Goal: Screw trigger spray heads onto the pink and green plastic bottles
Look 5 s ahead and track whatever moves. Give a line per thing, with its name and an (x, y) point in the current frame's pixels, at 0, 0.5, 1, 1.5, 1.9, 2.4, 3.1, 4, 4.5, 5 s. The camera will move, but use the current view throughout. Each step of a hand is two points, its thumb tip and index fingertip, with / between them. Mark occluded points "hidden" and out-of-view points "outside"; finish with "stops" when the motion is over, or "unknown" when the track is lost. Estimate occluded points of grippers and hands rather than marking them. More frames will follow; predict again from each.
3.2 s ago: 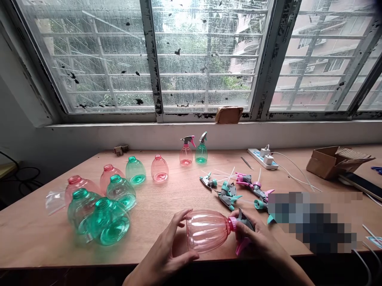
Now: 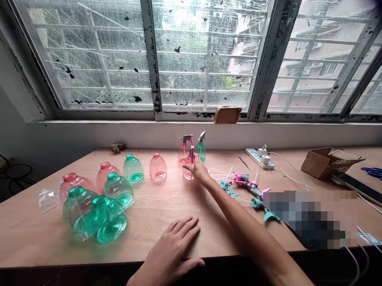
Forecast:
pink bottle with trigger spray head: (189, 167) (185, 160) stops
green plastic bottle: (107, 220) (107, 220) (107, 220) (107, 220) (168, 215) (193, 213) (183, 206) (182, 208) (193, 216) (195, 218)
green and grey trigger spray head: (224, 199) (224, 199) (224, 199) (224, 199) (224, 199) (222, 194) (233, 200) (244, 210) (229, 220) (233, 219)
left hand: (203, 266)/(204, 230) (205, 267)/(205, 229) (206, 266)/(204, 229) (129, 203)/(89, 198) (174, 222)/(159, 199) (196, 227)/(185, 199) (183, 218)/(174, 195) (181, 219)/(172, 196) (186, 229)/(184, 203) (189, 232)/(183, 199)
right hand: (185, 164)/(189, 155) (181, 159)/(187, 151) (180, 157)/(190, 149) (178, 163)/(193, 151) (182, 200)/(190, 180) (222, 201)/(219, 185) (231, 207)/(229, 199) (241, 207)/(237, 205) (219, 224)/(218, 206) (221, 226)/(219, 211)

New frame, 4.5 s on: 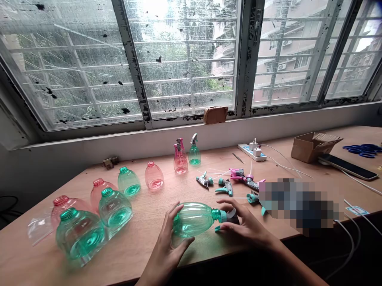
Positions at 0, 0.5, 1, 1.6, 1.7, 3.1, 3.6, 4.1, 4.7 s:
left hand: (189, 234)/(183, 208) (192, 237)/(182, 205) (183, 225)/(180, 203) (184, 225)/(181, 205) (183, 225)/(181, 204) (167, 212)/(175, 222) (182, 220)/(178, 207) (177, 214)/(181, 205) (177, 217)/(179, 215)
right hand: (220, 224)/(217, 205) (222, 224)/(219, 211) (221, 222)/(218, 212) (221, 222)/(219, 213) (220, 225)/(218, 215) (222, 226)/(219, 219) (223, 217)/(222, 212) stops

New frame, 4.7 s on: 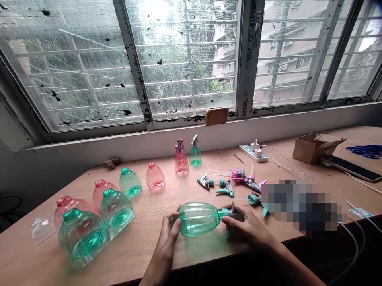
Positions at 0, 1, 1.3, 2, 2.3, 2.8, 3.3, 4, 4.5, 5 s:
left hand: (178, 218)/(180, 216) (183, 226)/(180, 205) (179, 219)/(179, 205) (184, 222)/(182, 207) (187, 227)/(181, 207) (185, 225)/(182, 207) (183, 221)/(181, 207) (181, 222)/(177, 209) (185, 229)/(186, 210) (177, 221)/(178, 207)

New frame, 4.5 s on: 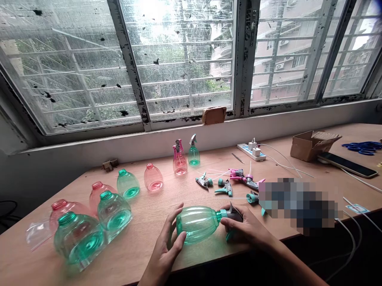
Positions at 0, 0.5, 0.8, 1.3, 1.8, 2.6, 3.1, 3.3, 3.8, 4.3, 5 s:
left hand: (183, 230)/(184, 211) (175, 222)/(176, 208) (180, 228)/(177, 207) (178, 223)/(179, 208) (185, 230)/(181, 207) (187, 233)/(181, 206) (178, 221)/(183, 208) (180, 225)/(183, 209) (178, 220)/(181, 208) (183, 230)/(178, 207) (175, 226)/(174, 212)
right hand: (221, 220)/(220, 214) (221, 222)/(220, 217) (221, 223)/(220, 217) (221, 220)/(222, 218) (220, 219)/(222, 216) (221, 220)/(222, 218) (220, 220)/(223, 219) (221, 220)/(222, 217) (220, 219)/(222, 217) (221, 217)/(219, 213) (222, 211)/(220, 216)

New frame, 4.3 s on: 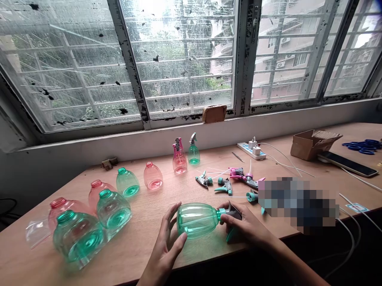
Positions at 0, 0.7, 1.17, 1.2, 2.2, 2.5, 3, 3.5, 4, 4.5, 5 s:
green plastic bottle: (198, 220) (198, 225) (199, 224) (199, 223) (199, 226) (200, 226) (199, 227) (200, 227) (200, 227) (203, 230) (205, 230)
left hand: (182, 229)/(178, 206) (174, 224)/(174, 210) (184, 233)/(178, 207) (185, 234)/(178, 207) (182, 223)/(183, 208) (190, 242)/(186, 212) (184, 228)/(182, 208) (190, 240)/(186, 211) (186, 237)/(184, 211) (197, 254)/(186, 215) (200, 257)/(187, 214)
right hand: (220, 216)/(219, 212) (222, 209)/(219, 214) (223, 209)/(222, 217) (223, 209)/(222, 217) (223, 209)/(220, 214) (223, 208)/(219, 208) (224, 208)/(219, 211) (224, 206)/(219, 209) (229, 201)/(220, 210) (227, 199)/(224, 214) (227, 196)/(224, 208)

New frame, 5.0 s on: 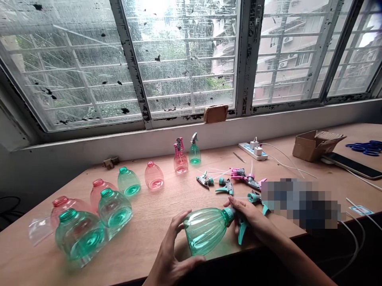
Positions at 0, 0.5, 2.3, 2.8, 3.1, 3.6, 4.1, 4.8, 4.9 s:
green plastic bottle: (206, 230) (209, 210) (196, 160) stops
green and grey trigger spray head: (238, 216) (235, 183) (196, 140) stops
pink plastic bottle: (154, 176) (154, 176) (153, 177) (169, 195) (187, 215) (195, 216) (193, 213) stops
left hand: (201, 257)/(188, 214) (195, 247)/(190, 211) unknown
right hand: (228, 196)/(225, 208) (229, 180)/(228, 182) (145, 173)/(146, 166) (158, 186)/(163, 184) (192, 212)/(193, 201) (213, 207)/(212, 197) (224, 182)/(224, 171) (231, 175)/(232, 169) (232, 173)/(232, 169)

